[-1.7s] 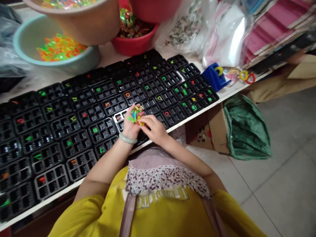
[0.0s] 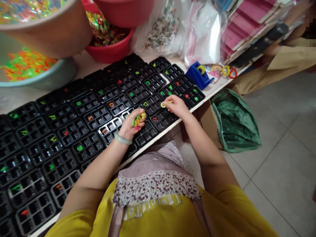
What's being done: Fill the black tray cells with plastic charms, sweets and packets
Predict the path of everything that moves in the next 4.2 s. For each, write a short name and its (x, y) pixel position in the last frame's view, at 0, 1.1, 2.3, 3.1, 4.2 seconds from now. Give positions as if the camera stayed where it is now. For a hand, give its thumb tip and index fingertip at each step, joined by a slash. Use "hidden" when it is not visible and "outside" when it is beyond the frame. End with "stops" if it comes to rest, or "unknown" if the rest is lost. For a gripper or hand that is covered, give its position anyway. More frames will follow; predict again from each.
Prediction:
handful of colourful plastic charms: (139, 119) (140, 126) (133, 121) (135, 117) (127, 109)
yellow plastic charm: (163, 105) (165, 123) stops
left hand: (145, 110)/(142, 111) (146, 115)/(144, 116) (138, 110)/(135, 111) (137, 104)/(140, 106) (130, 98)/(130, 98)
right hand: (162, 103)/(165, 103) (167, 120)/(165, 120) (153, 97)/(150, 99) (148, 101)/(149, 102) (130, 98)/(134, 97)

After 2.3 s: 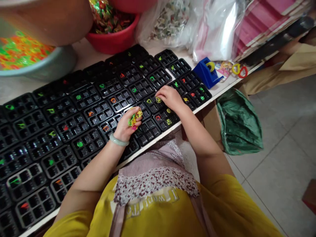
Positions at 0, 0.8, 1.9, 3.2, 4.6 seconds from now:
handful of colourful plastic charms: (135, 119) (137, 115) (129, 106) (118, 92) (107, 85)
left hand: (141, 108)/(138, 109) (140, 101)/(143, 104) (133, 95)/(133, 95) (119, 81)/(117, 82) (108, 71)/(106, 76)
right hand: (157, 95)/(154, 96) (153, 99)/(153, 99) (133, 95)/(136, 94) (124, 76)/(123, 76) (119, 67)/(118, 67)

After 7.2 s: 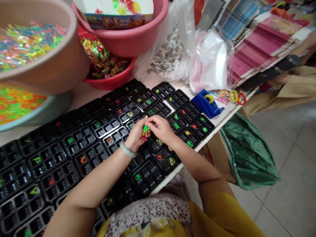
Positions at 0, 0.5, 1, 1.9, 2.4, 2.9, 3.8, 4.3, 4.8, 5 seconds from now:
handful of colourful plastic charms: (146, 132) (151, 130) (153, 131) (151, 130) (158, 127) (156, 129) (141, 131) (136, 135) (142, 130) (145, 126)
green plastic charm: hidden (150, 126) (156, 123) (161, 114) stops
left hand: (150, 117)/(149, 122) (155, 114)/(155, 122) (157, 115)/(155, 122) (157, 119)/(153, 121) (164, 114)/(161, 115) (164, 116)/(160, 118) (147, 121)/(145, 121) (142, 124)/(139, 124) (149, 119)/(146, 119) (154, 114)/(151, 115)
right hand: (145, 123)/(146, 125) (155, 124)/(156, 123) (156, 121)/(159, 120) (161, 111)/(161, 110) (161, 115)/(162, 114) (168, 119)/(167, 115) (169, 125)/(167, 124) (158, 131)/(159, 132) (184, 95)/(181, 96) (178, 96)/(176, 96)

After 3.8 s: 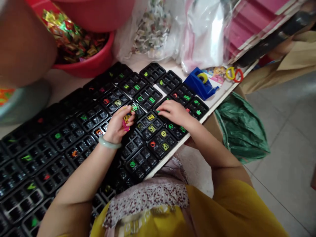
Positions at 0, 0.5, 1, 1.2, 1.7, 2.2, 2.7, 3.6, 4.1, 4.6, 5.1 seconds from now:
handful of colourful plastic charms: (128, 120) (123, 124) (128, 118) (132, 114) (129, 109) (123, 123) (103, 138) (56, 158) (70, 155) (78, 157) (89, 157)
blue plastic charm: hidden hidden hidden hidden hidden hidden (107, 133) (87, 141) (75, 146) (84, 147) (96, 145)
left hand: (133, 108)/(130, 109) (127, 112)/(126, 113) (133, 105)/(132, 106) (139, 100)/(137, 101) (131, 91)/(135, 96) (121, 104)/(124, 111) (98, 121)/(106, 128) (51, 142)/(57, 140) (68, 142)/(71, 140) (76, 144)/(79, 143) (87, 145)/(93, 143)
right hand: (159, 110)/(157, 110) (148, 118)/(150, 119) (174, 76)/(171, 78) (167, 79)/(165, 78) (155, 68)/(153, 69) (122, 125)/(119, 120) (99, 126)/(105, 127) (63, 118)/(66, 119) (90, 117)/(91, 120) (82, 126)/(85, 128) (92, 138)/(96, 136)

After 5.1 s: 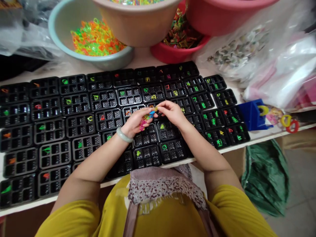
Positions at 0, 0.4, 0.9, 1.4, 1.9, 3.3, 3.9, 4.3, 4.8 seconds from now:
handful of colourful plastic charms: (148, 119) (143, 125) (143, 128) (140, 126) (148, 130) (159, 132) (154, 139) (153, 141) (155, 144)
blue plastic charm: (152, 114) (147, 119) (164, 103) stops
magenta plastic charm: hidden hidden hidden hidden hidden (162, 130) (176, 143) (176, 156) (176, 157)
left hand: (153, 109)/(156, 111) (150, 114)/(151, 114) (151, 116)/(152, 118) (145, 112)/(148, 116) (147, 120)/(151, 123) (163, 130)/(158, 129) (156, 126)/(164, 132) (155, 135)/(161, 134) (156, 131)/(162, 137)
right hand: (156, 107)/(156, 107) (160, 111)/(158, 109) (167, 101)/(166, 103) (161, 112)/(159, 112) (152, 135)/(148, 134) (183, 119)/(179, 118) (176, 138)/(175, 137) (176, 153)/(174, 154) (157, 145)/(155, 140)

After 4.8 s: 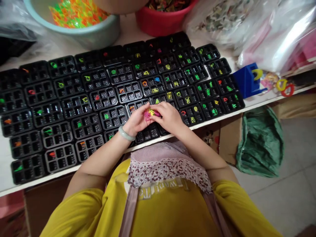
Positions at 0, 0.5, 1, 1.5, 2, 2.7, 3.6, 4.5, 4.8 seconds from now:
handful of colourful plastic charms: (150, 115) (152, 116) (151, 117) (150, 117) (144, 119) (129, 125) (128, 122) (128, 111) (127, 108)
magenta plastic charm: (163, 129) (154, 132) (144, 136) stops
small yellow plastic charm: (152, 113) (156, 112) (182, 104) (175, 116) hidden hidden hidden hidden hidden
left hand: (149, 103)/(155, 106) (154, 105)/(158, 108) (155, 112)/(158, 107) (151, 108)/(156, 110) (144, 111)/(150, 113) (134, 123)/(134, 125) (122, 108)/(134, 113) (125, 103)/(131, 107) (127, 103)/(126, 104)
right hand: (151, 115)/(149, 110) (155, 112)/(155, 110) (180, 103)/(178, 101) (173, 113)/(172, 112) (150, 114)/(151, 115) (136, 122)/(133, 116) (130, 117)/(127, 113) (131, 110)/(130, 109) (129, 106)/(131, 104)

